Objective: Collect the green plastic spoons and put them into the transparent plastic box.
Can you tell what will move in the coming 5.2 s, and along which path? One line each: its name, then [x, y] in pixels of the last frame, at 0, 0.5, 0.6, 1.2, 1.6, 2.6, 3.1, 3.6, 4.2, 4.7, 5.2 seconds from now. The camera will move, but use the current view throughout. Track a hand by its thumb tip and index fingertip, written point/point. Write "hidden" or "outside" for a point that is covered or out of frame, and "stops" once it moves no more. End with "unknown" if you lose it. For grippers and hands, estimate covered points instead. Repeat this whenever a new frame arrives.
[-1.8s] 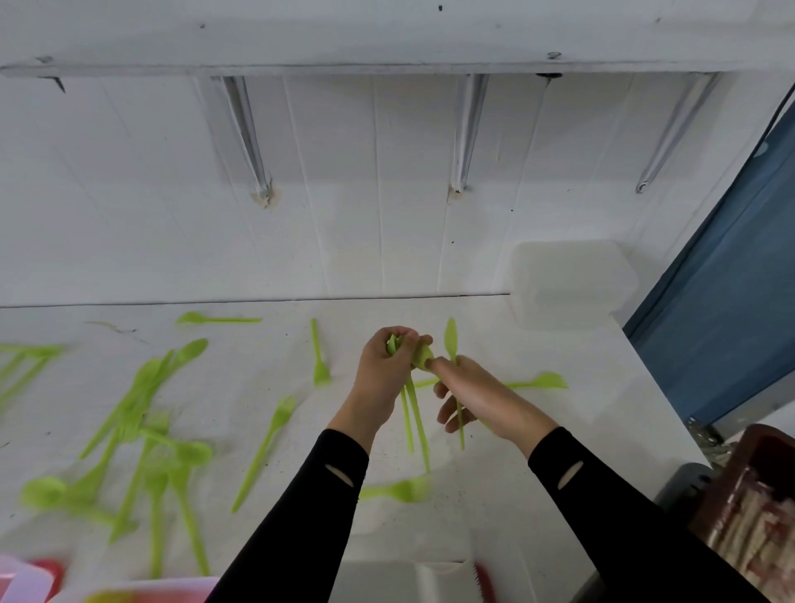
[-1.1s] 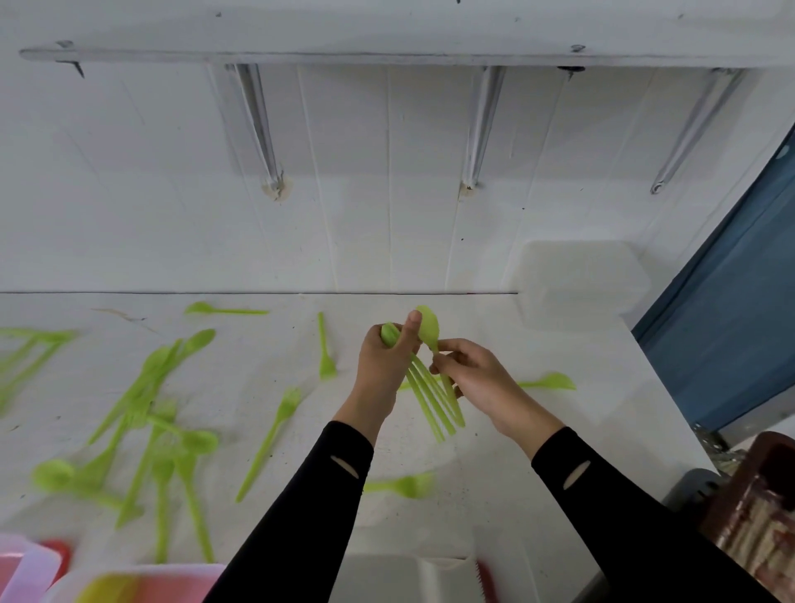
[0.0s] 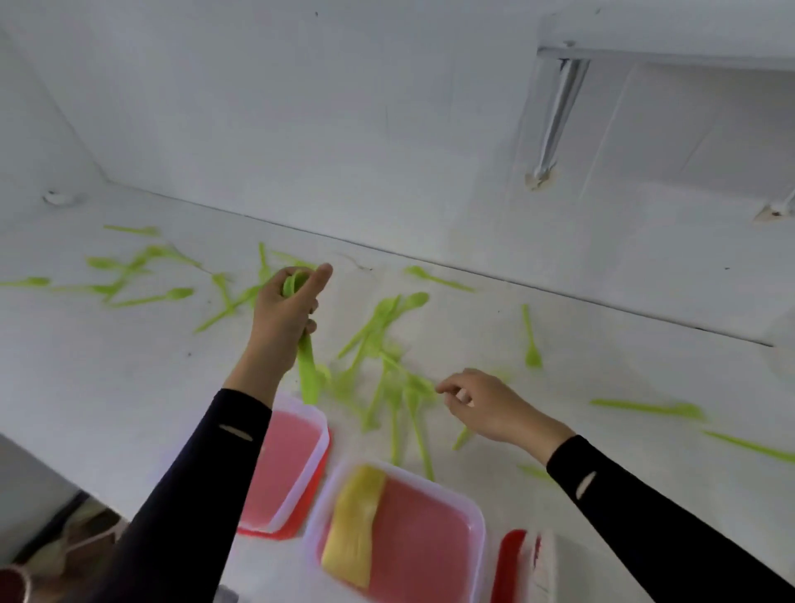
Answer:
stack of green plastic spoons: [303, 338] [232, 372] [240, 372] [289, 289] [347, 287] [302, 305] [190, 319] [199, 297] [230, 293] [198, 297] [203, 265]
green plastic spoon: [410, 377] [406, 379] [415, 364] [440, 319] [415, 299] hidden hidden hidden hidden hidden hidden
green plastic spoon: [342, 395] [342, 395] [336, 392] [331, 265] hidden hidden hidden hidden hidden hidden hidden
green plastic spoon: [395, 313] [395, 313] [395, 313] [395, 313] [397, 318] [343, 300] hidden hidden hidden hidden hidden
green plastic spoon: [230, 308] [230, 308] [230, 308] [230, 308] [230, 308] [230, 308] [230, 308] [230, 308] [245, 295] hidden hidden
green plastic spoon: hidden [274, 286] [274, 286] [274, 286] [274, 286] [274, 286] [274, 286] [274, 286] [281, 302] [271, 256] [340, 317]
left hand: [328, 264]/[314, 278] [324, 368]/[302, 356] [325, 378]/[306, 362] [302, 254]/[310, 250] [377, 281]/[362, 279] [322, 251]/[328, 259] [202, 265]/[204, 268] [228, 284]/[227, 279] [247, 292]/[247, 284] [240, 286]/[251, 275] [225, 234]/[227, 238]
right hand: [446, 394]/[437, 391] [416, 388]/[426, 388] [424, 367]/[428, 368] [417, 289]/[435, 286] [399, 298]/[419, 291] [322, 267]/[320, 278] [288, 289]/[279, 290] [290, 292]/[266, 275] [299, 306]/[281, 297] [265, 247]/[263, 247] [337, 320]/[346, 313]

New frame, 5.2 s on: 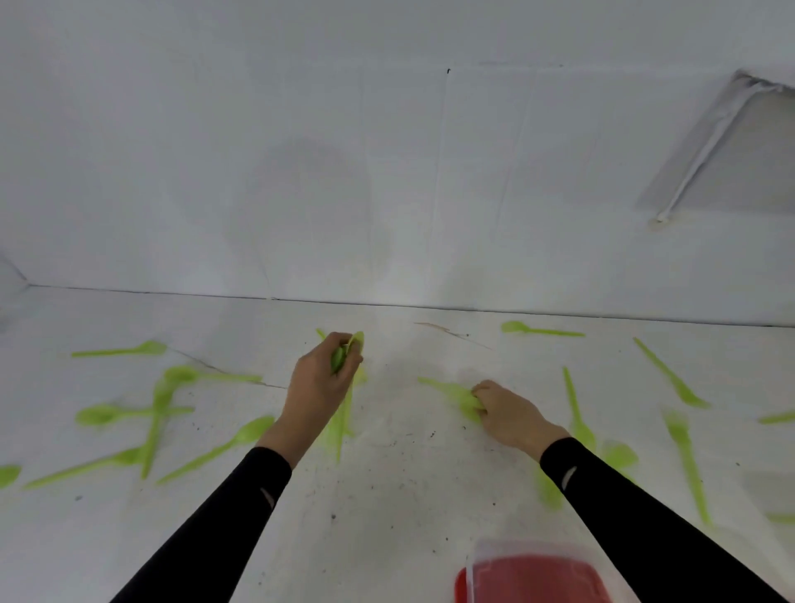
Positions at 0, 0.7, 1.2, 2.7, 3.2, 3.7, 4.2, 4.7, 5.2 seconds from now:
stack of green plastic spoons: [338, 392] [506, 395] [549, 445] [559, 454] [567, 463] [571, 461] [562, 465] [575, 461] [571, 454]
green plastic spoon: [470, 400] [651, 418] [673, 427] [718, 438] [677, 447] hidden hidden hidden hidden
left hand: [359, 344]/[355, 347] [540, 352]/[536, 321] [631, 392]/[601, 396] [618, 381]/[611, 385] [617, 402]/[619, 397] [640, 392]/[621, 394] [629, 402]/[611, 407] [651, 397]/[639, 391] [616, 379]/[610, 381]
right hand: [480, 407]/[475, 394] [639, 385]/[620, 385] [667, 388]/[634, 383] [677, 384]/[674, 421] [647, 406]/[639, 436] [642, 415]/[638, 443] [635, 439]/[632, 437] [646, 403]/[611, 405] [639, 417]/[624, 401]

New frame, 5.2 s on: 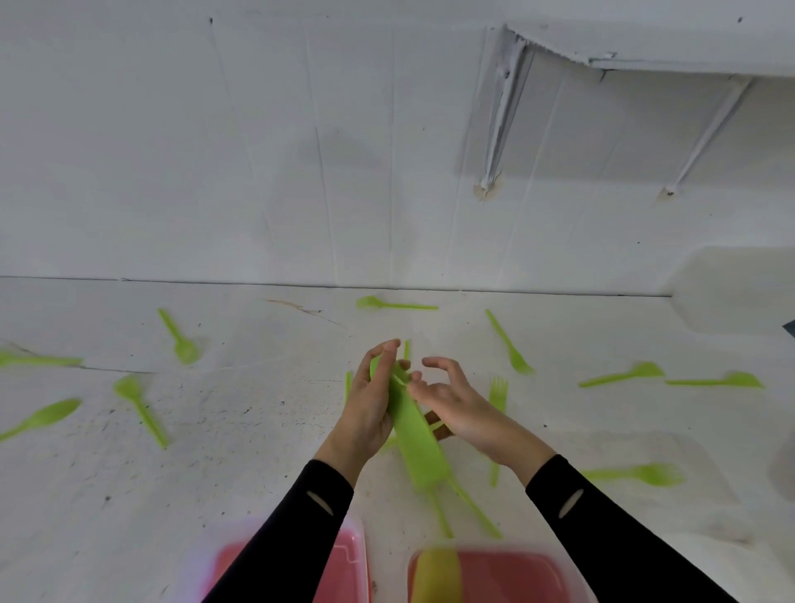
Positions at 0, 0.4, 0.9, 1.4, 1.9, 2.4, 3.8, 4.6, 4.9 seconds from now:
stack of green plastic spoons: [411, 425] [362, 386] [254, 457] [312, 567] [326, 550] stops
green plastic spoon: [35, 420] [35, 420] [35, 420] [35, 420] [35, 420] [35, 420] hidden outside [25, 316]
green plastic spoon: [35, 361] [35, 361] [35, 361] [35, 361] [35, 361] [35, 361] [2, 359] outside [22, 314]
left hand: [395, 343]/[405, 347] [350, 339]/[348, 335] [169, 441]/[214, 433] [190, 533]/[206, 523] [153, 516]/[174, 507] outside outside outside outside
right hand: [409, 380]/[416, 366] [349, 406]/[349, 357] [204, 532]/[222, 461] outside/[267, 567] [204, 508]/[250, 519] [72, 440]/[66, 404] outside outside outside

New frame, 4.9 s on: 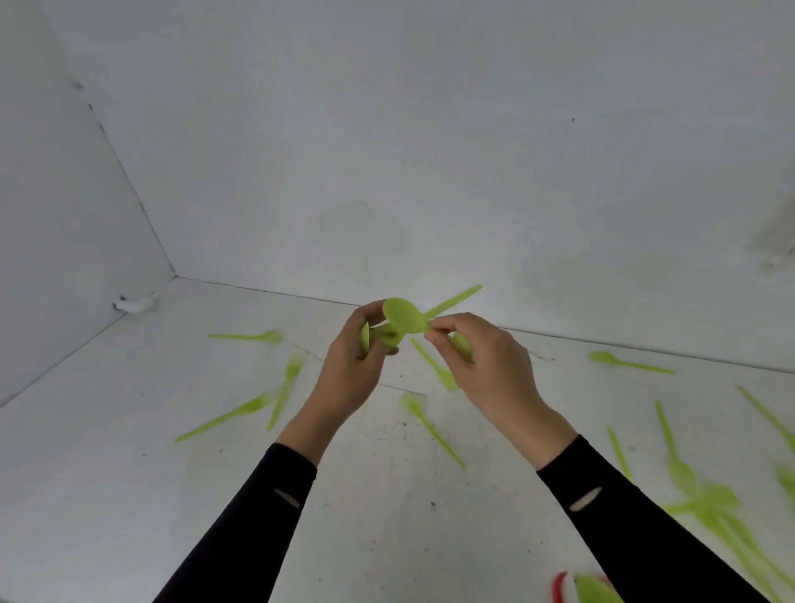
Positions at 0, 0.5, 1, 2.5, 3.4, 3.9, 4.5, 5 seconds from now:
stack of green plastic spoons: [596, 591] [596, 591] [596, 591] [596, 591] outside outside outside outside
green plastic spoon: [370, 336] [511, 417] [644, 548] hidden hidden hidden hidden hidden
green plastic spoon: [388, 333] [584, 458] outside hidden hidden hidden hidden hidden
green plastic spoon: [430, 312] [630, 467] hidden hidden hidden hidden hidden hidden
green plastic spoon: [462, 346] [671, 489] outside outside hidden hidden hidden hidden
left hand: [380, 335]/[392, 310] [535, 414]/[560, 403] [710, 507]/[709, 491] outside/[635, 573] outside/[629, 592] outside/[639, 599] outside outside
right hand: [430, 334]/[431, 329] [626, 469]/[612, 460] [729, 600]/[713, 575] outside/[719, 600] outside outside outside outside

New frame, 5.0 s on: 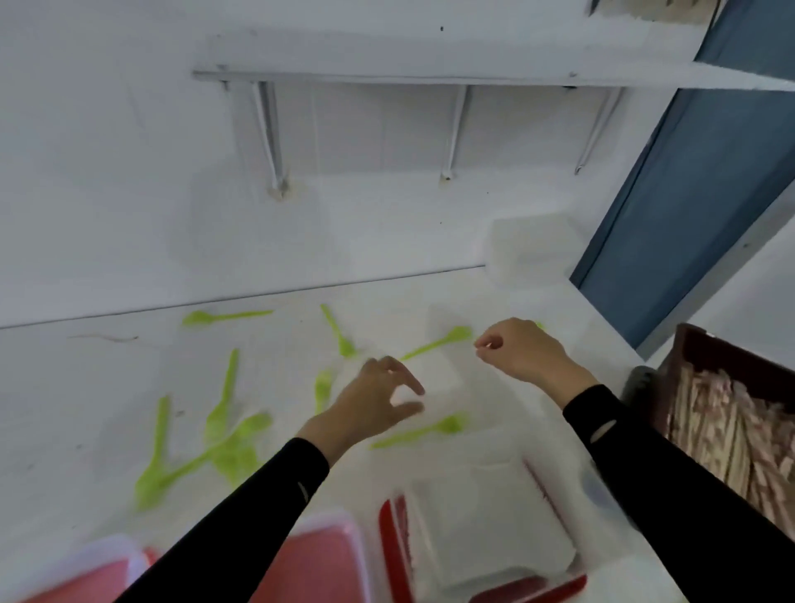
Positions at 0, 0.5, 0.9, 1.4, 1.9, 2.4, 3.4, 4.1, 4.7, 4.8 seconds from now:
green plastic fork: [497, 341] [504, 334] [497, 355] [428, 377] hidden hidden hidden hidden hidden hidden
green plastic fork: [437, 343] [437, 343] [435, 349] [406, 379] hidden hidden hidden hidden hidden hidden
green plastic fork: [338, 331] [338, 331] [338, 331] [338, 331] [338, 331] [343, 325] [306, 328] hidden hidden hidden
green plastic fork: [323, 392] [323, 392] [323, 392] [323, 392] [323, 392] [323, 392] [323, 392] [321, 422] [292, 369] [266, 385]
bunch of green plastic forks: hidden hidden hidden hidden [230, 386] [132, 352] [229, 418] [185, 428] [171, 430] [166, 431]
left hand: [420, 407]/[421, 393] [461, 356]/[456, 349] [474, 344]/[468, 331] [434, 313]/[446, 326] [280, 324]/[254, 340] [197, 327]/[204, 317] [243, 358]/[240, 371] [165, 368]/[177, 370] [186, 377]/[171, 375] [182, 366]/[172, 366]
right hand: [481, 348]/[476, 350] [541, 338]/[519, 319] [532, 330]/[513, 330] [448, 326]/[442, 325] [371, 352]/[344, 338] [388, 371]/[368, 362] [288, 331]/[287, 341] [290, 369]/[301, 361] [275, 367]/[270, 368] [253, 387]/[244, 382]

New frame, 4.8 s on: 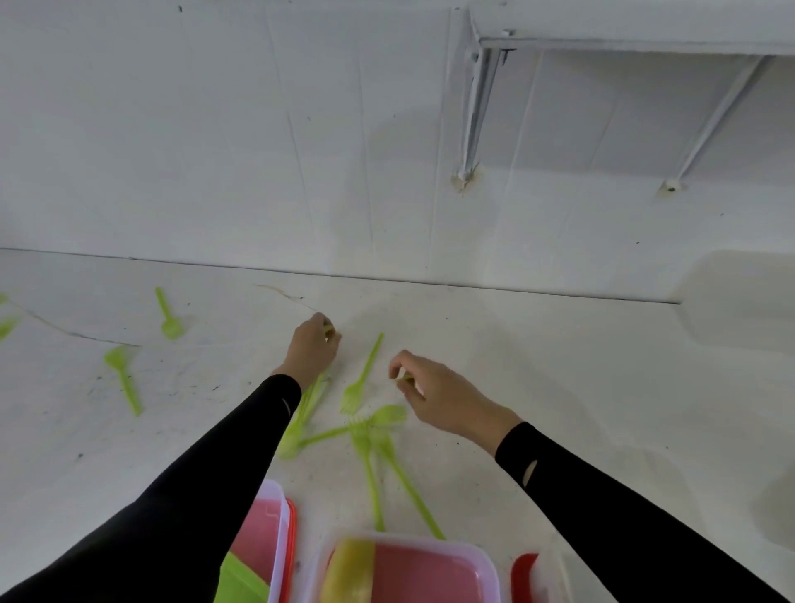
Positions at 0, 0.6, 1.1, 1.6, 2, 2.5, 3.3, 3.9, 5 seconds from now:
green plastic fork: [410, 380] [461, 389] [449, 429] [451, 443] [452, 454] [414, 444] [431, 449] [425, 449] [413, 441]
green plastic fork: [364, 373] [364, 373] [369, 359] [327, 388] hidden hidden hidden hidden hidden
green plastic fork: [355, 425] [394, 390] [434, 426] hidden hidden hidden hidden hidden hidden
green plastic fork: [371, 480] [371, 480] [371, 480] [371, 480] [398, 463] [362, 453] hidden hidden hidden
green plastic fork: [409, 485] [409, 485] [409, 485] [409, 485] [435, 466] hidden hidden hidden hidden
bunch of green plastic forks: [311, 392] [267, 367] [300, 363] [309, 404] [332, 438] [363, 454] [359, 449] [355, 453] [361, 458]
left hand: [335, 336]/[326, 333] [334, 373]/[361, 359] [369, 361]/[372, 353] [279, 337]/[285, 334] [316, 355]/[316, 374] [340, 376]/[371, 398] [351, 386]/[351, 388] [340, 371]/[359, 385] [358, 383]/[375, 396]
right hand: [401, 381]/[393, 373] [412, 385]/[408, 381] [413, 380]/[411, 375] [371, 460]/[397, 431] [390, 438]/[400, 431] [343, 408]/[339, 415] [346, 415]/[367, 429] [343, 425]/[357, 443] [362, 404]/[361, 406]

